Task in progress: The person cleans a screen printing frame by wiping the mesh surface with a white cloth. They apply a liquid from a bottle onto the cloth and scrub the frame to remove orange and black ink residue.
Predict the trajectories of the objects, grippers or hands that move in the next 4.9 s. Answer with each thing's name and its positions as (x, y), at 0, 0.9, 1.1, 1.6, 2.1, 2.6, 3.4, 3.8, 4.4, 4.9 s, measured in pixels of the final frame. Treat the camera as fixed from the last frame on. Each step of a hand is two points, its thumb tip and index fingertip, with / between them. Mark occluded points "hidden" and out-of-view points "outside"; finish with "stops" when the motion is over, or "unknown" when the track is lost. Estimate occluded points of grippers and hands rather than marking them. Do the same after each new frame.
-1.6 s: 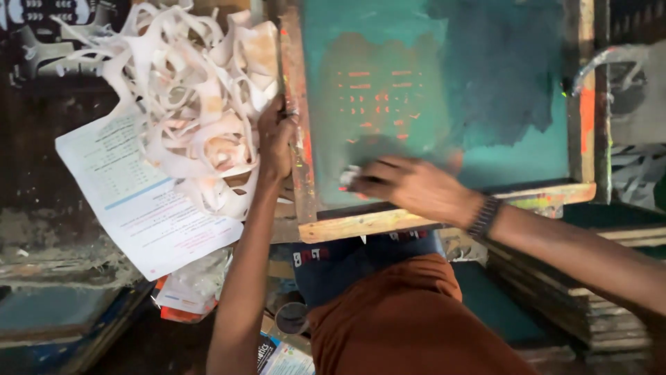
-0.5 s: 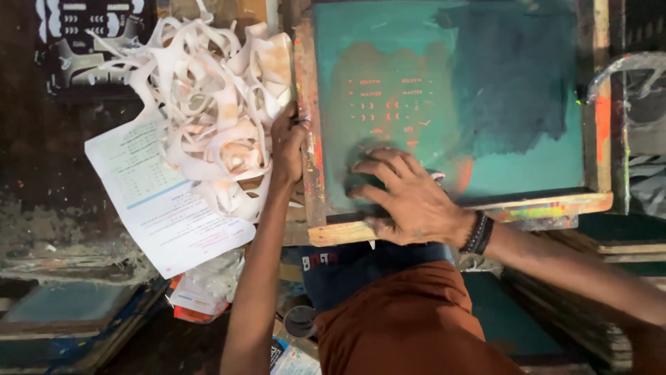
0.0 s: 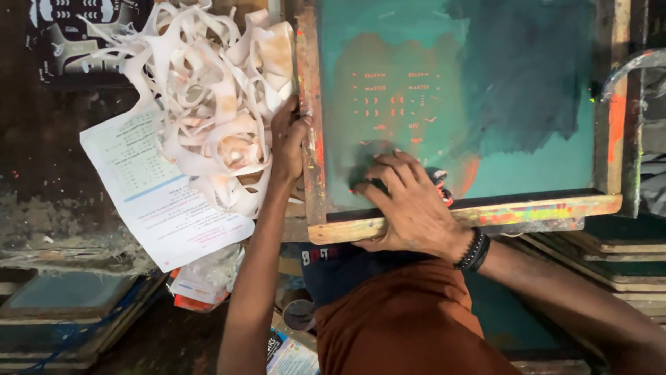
small ink-stained white cloth: (442, 187) (442, 187) (442, 187) (428, 200) (438, 203) (502, 149) (604, 116) (601, 148) (625, 152) (606, 153)
clear bottle of yellow liquid: hidden hidden hidden hidden outside outside outside (461, 74) (457, 93) (483, 80)
wooden screen printing frame with green mesh: (463, 104) (468, 105) (471, 103) (466, 104) (483, 103) (506, 121) stops
left hand: (308, 121)/(314, 105) (310, 122)/(316, 103) (310, 121)/(314, 105) (311, 122)/(315, 98) (314, 112)/(302, 114) outside outside (438, 114)/(468, 16) (435, 145)/(496, 79) (458, 111)/(520, 80)
right hand: (359, 243)/(359, 187) (363, 244)/(358, 190) (370, 245)/(370, 188) (448, 214)/(435, 190) (444, 206)/(420, 190) (478, 164)/(467, 153) (555, 142)/(556, 117) (551, 150)/(548, 127) (526, 152)/(563, 115) (514, 153)/(543, 117)

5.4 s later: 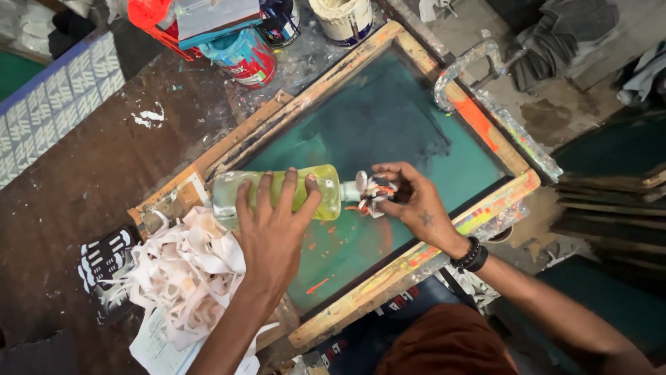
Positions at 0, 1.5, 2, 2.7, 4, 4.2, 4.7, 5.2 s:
small ink-stained white cloth: (373, 195) (404, 171) (383, 183) (321, 265) (328, 269) (302, 290) (293, 296) (292, 298)
clear bottle of yellow liquid: (282, 196) (149, 110) (172, 100) hidden hidden hidden hidden hidden
wooden screen printing frame with green mesh: (366, 182) hidden hidden (325, 169) (335, 175) (335, 172) (338, 169) (342, 171)
left hand: (291, 213)/(308, 180) (176, 103)/(129, 108) (277, 233)/(251, 219) (238, 264)/(239, 249) (247, 268)/(239, 251) stops
right hand: (378, 204)/(375, 170) (413, 173)/(404, 149) (387, 186)/(376, 157) (331, 262)/(305, 251) (343, 266)/(317, 274) (319, 279)/(293, 289) (317, 285)/(290, 300) (309, 292)/(287, 301)

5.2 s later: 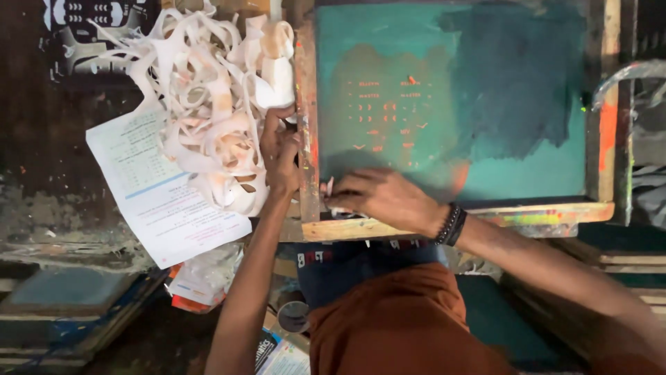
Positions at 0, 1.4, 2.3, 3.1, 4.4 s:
small ink-stained white cloth: (335, 198) (338, 198) (370, 171) (376, 170) (351, 66)
right hand: (357, 204)/(329, 198) (357, 200)/(327, 197) (389, 179)/(364, 169) (399, 171)/(376, 165) (361, 80)/(351, 72)

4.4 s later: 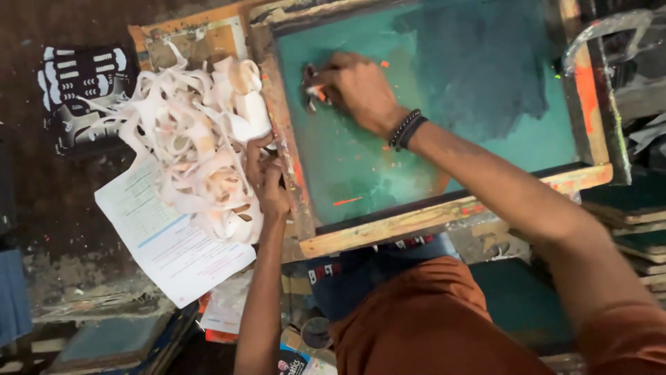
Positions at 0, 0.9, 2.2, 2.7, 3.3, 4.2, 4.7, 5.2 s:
small ink-stained white cloth: (315, 89) (393, 103) (430, 191) (350, 208) (367, 184) (363, 205) (367, 204) (360, 206)
right hand: (327, 99)/(316, 93) (415, 112)/(404, 105) (439, 202)/(424, 197) (384, 202)/(350, 211) (382, 184)/(354, 186) (383, 206)/(355, 211) (387, 206)/(360, 206) (384, 209)/(358, 213)

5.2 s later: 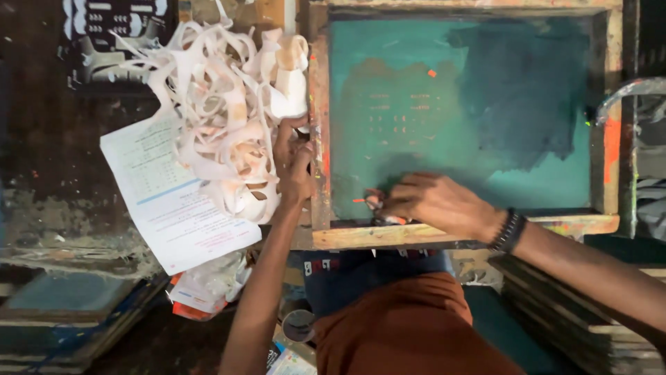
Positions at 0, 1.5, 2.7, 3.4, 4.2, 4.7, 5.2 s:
small ink-stained white cloth: (382, 207) (345, 171) (361, 201) (349, 190) (356, 176) (356, 197) (353, 184)
right hand: (406, 216)/(379, 214) (363, 184)/(347, 157) (384, 209)/(357, 206) (376, 198)/(348, 193) (373, 186)/(354, 177) (379, 204)/(350, 206) (370, 194)/(352, 182)

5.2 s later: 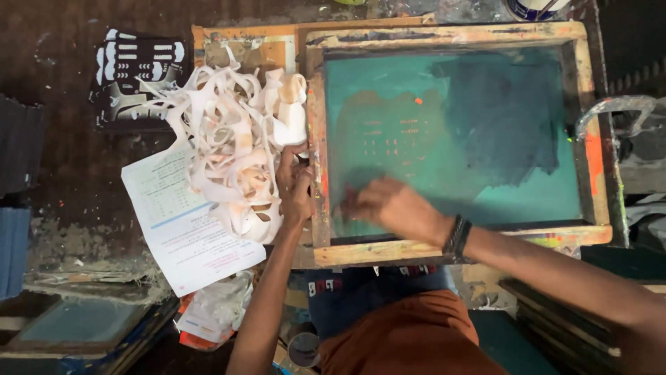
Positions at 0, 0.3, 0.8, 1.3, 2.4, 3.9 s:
small ink-stained white cloth: (349, 205) (347, 200) (345, 198) (343, 220) (344, 224) (341, 201)
wooden screen printing frame with green mesh: (454, 143) (452, 145) (438, 138) stops
right hand: (365, 214)/(347, 203) (363, 208)/(343, 197) (362, 208)/(339, 210) (369, 223)/(341, 222) (373, 228)/(343, 228) (356, 214)/(343, 205)

